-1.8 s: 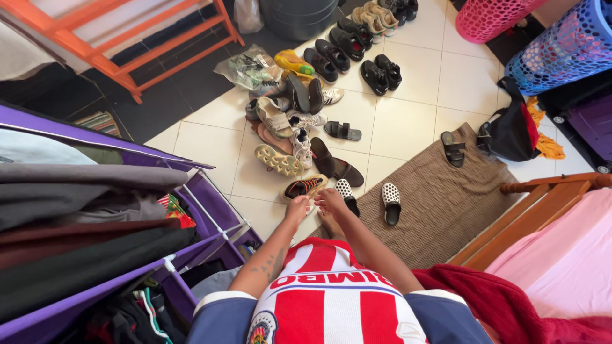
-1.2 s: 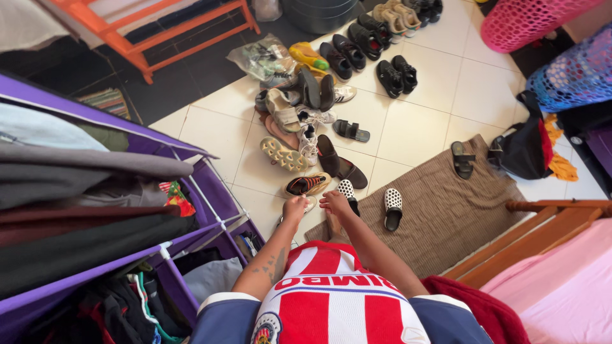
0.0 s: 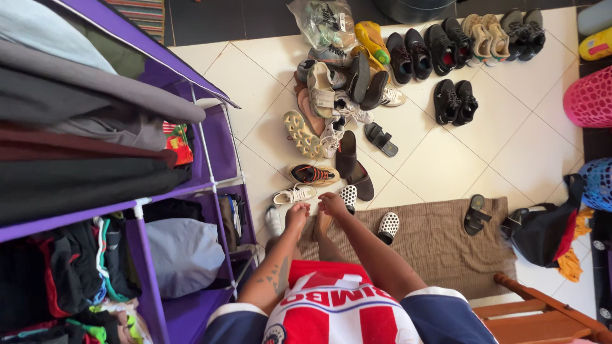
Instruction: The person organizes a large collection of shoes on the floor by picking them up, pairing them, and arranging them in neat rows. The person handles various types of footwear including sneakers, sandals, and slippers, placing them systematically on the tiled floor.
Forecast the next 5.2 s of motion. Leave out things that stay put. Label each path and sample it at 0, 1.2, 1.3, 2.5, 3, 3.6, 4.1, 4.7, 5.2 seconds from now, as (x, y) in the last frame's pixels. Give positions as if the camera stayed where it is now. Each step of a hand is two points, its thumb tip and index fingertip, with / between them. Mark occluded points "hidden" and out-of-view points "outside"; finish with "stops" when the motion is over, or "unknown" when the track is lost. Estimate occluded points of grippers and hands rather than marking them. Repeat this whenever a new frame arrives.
tan sneaker with orange laces: (314, 174) (314, 174) (311, 178) (314, 188) (338, 194) (387, 203) (430, 195) (468, 196) (468, 196)
left hand: (306, 206)/(312, 203) (299, 205)/(299, 198) (299, 206)/(299, 199) (300, 198)/(284, 192) (311, 208)/(308, 214) (367, 217)/(364, 217) (409, 212)/(405, 204) (396, 218)/(400, 212) (360, 230)/(360, 226)
right hand: (321, 194)/(316, 196) (302, 189)/(307, 179) (301, 187)/(308, 177) (315, 197)/(315, 197) (335, 210)/(333, 206) (371, 218)/(380, 223) (415, 213)/(421, 212) (407, 211)/(405, 210) (361, 221)/(357, 222)

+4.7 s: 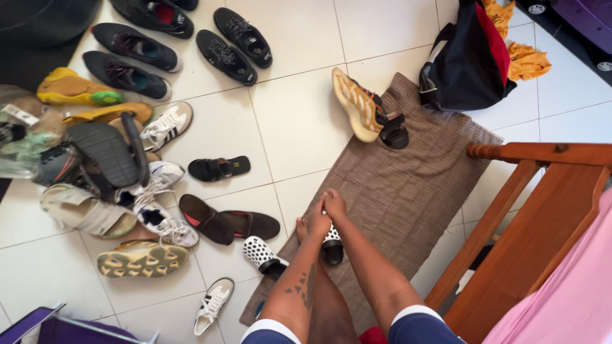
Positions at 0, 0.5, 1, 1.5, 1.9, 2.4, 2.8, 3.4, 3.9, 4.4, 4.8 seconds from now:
tan sneaker with orange laces: (357, 103) (357, 103) (357, 103) (357, 103) (357, 103) (357, 103) (357, 103) (331, 99) (343, 57) stops
white and black perforated clog: (264, 257) (264, 257) (264, 257) (267, 249) (265, 228) (272, 148) (277, 161) (277, 166) (271, 189) stops
white and black perforated clog: (332, 243) (332, 243) (332, 243) (331, 223) (307, 196) (296, 134) (295, 143) stops
black two-strap sandal: (219, 168) (219, 168) (219, 168) (219, 168) (219, 168) (219, 168) (219, 168) (219, 168) (219, 168) (215, 177) (265, 138)
left hand: (324, 211)/(323, 196) (302, 280)/(300, 270) (299, 270)/(292, 261) (263, 245)/(267, 244) (277, 221)/(273, 215) (286, 148)/(280, 147) (303, 153)/(286, 144) (321, 156)/(303, 136) (301, 148)/(282, 140) (222, 185)/(215, 188) (268, 151)/(250, 147)
right hand: (325, 191)/(326, 188) (294, 265)/(295, 267) (305, 254)/(303, 253) (329, 232)/(328, 224) (305, 203)/(304, 194) (297, 149)/(291, 143) (362, 107)/(382, 92) (343, 118)/(350, 102) (318, 106)/(330, 82) (254, 169)/(247, 157) (324, 117)/(332, 104)

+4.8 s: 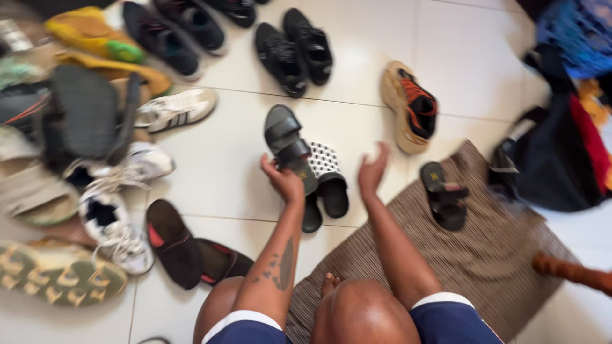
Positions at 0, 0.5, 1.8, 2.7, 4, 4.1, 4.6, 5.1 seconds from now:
black two-strap sandal: (290, 148) (369, 155) (223, 140) (229, 115) (225, 122) stops
black two-strap sandal: (444, 195) (441, 190) (224, 107) (216, 105) (137, 159) stops
dark slipper with red lining: (173, 243) (173, 243) (173, 243) (173, 243) (206, 204) (209, 203) (220, 204) (221, 195)
dark slipper with red lining: (223, 262) (223, 262) (223, 262) (223, 262) (226, 187) (228, 186) (214, 136) (219, 171)
left hand: (285, 166)/(267, 153) (363, 167)/(351, 155) (272, 170)/(249, 151) (255, 149)/(256, 134) (226, 196)/(214, 192) (224, 197)/(216, 195) (211, 208)/(218, 208) (230, 207)/(210, 217)
right hand: (365, 155)/(380, 142) (422, 191)/(440, 175) (269, 152)/(255, 140) (268, 147)/(267, 135) (260, 184)/(246, 177) (260, 190)/(245, 178) (236, 143)/(237, 132) (256, 180)/(257, 161)

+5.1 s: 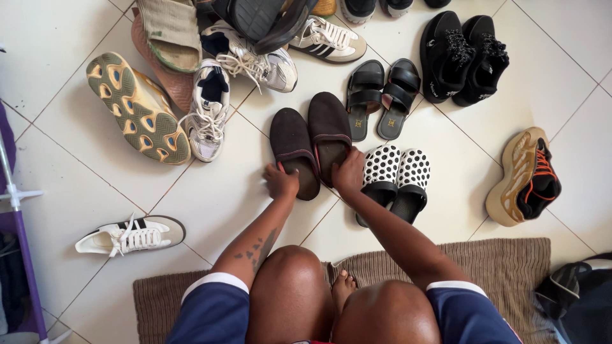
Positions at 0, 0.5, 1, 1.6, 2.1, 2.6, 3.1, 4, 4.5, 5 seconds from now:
dark slipper with red lining: (294, 153) (274, 149) (268, 135) stops
dark slipper with red lining: (330, 137) (328, 141) (307, 150) stops
white running sneaker with navy lining: (209, 110) (209, 110) (195, 114) (188, 146) outside hidden hidden hidden hidden hidden
white running sneaker with navy lining: (253, 60) (253, 60) (253, 60) (224, 76) (226, 276) hidden hidden hidden hidden outside
left hand: (295, 170)/(270, 165) (260, 160)/(259, 163) (231, 132)/(207, 103) (202, 154)/(188, 144) outside/(186, 310) unknown
right hand: (336, 165)/(351, 149) (331, 163)/(346, 156) (290, 103)/(305, 85) (253, 90)/(271, 96) outside/(326, 336) unknown

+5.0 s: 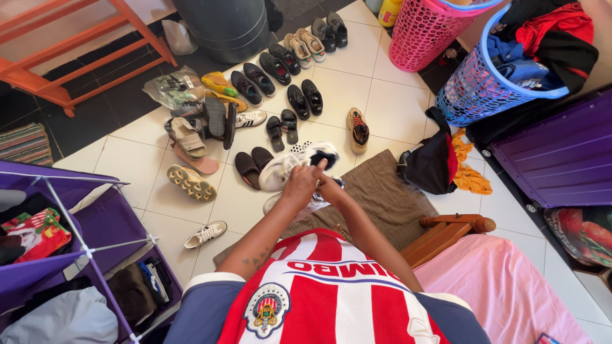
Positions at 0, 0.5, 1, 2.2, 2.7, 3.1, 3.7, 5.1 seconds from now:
white running sneaker with navy lining: (298, 164) (329, 165) (332, 160) (346, 161) (334, 165) (325, 163) (345, 160) (403, 111)
white running sneaker with navy lining: (308, 198) (318, 193) (319, 190) (326, 188) (316, 200) (315, 199) (329, 187) (379, 130)
left hand: (312, 184)/(324, 160) (309, 176)/(298, 160) (307, 162)/(287, 155) (308, 161)/(294, 157) (330, 169)/(321, 171) (329, 171)/(324, 174) (314, 165)/(293, 158) (380, 95)/(371, 88)
right hand: (314, 188)/(308, 174) (331, 187)/(334, 173) (336, 187)/(339, 171) (350, 187)/(350, 171) (336, 191)/(334, 178) (326, 188)/(327, 173) (354, 179)/(355, 169) (402, 135)/(400, 127)

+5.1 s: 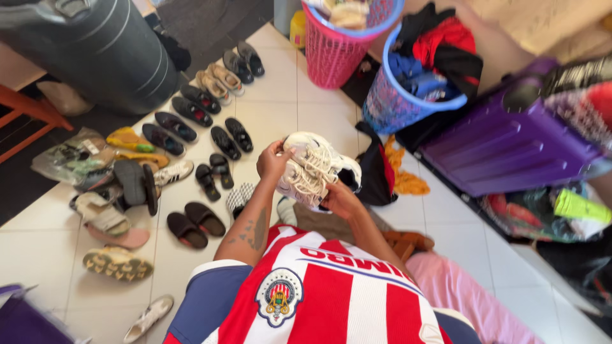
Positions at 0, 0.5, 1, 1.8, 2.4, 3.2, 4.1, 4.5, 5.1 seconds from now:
white running sneaker with navy lining: (322, 160) (302, 102) (290, 92) (283, 98) (270, 97) stops
white running sneaker with navy lining: (302, 185) (292, 130) (285, 113) (298, 89) (286, 93) (285, 88) stops
left hand: (294, 151)/(285, 144) (281, 93)/(269, 87) (270, 83)/(260, 84) (300, 107)/(290, 114) (298, 115)/(294, 122) (272, 116)/(277, 118) (249, 183)/(238, 178) (212, 247)/(223, 217) (149, 288)/(142, 279)
right hand: (326, 185)/(323, 175) (323, 142)/(325, 122) (308, 117)/(309, 113) (305, 107)/(309, 108) (294, 110)/(292, 108) (277, 117)/(273, 117) (248, 168)/(240, 181) (227, 235)/(216, 230) (148, 262)/(145, 291)

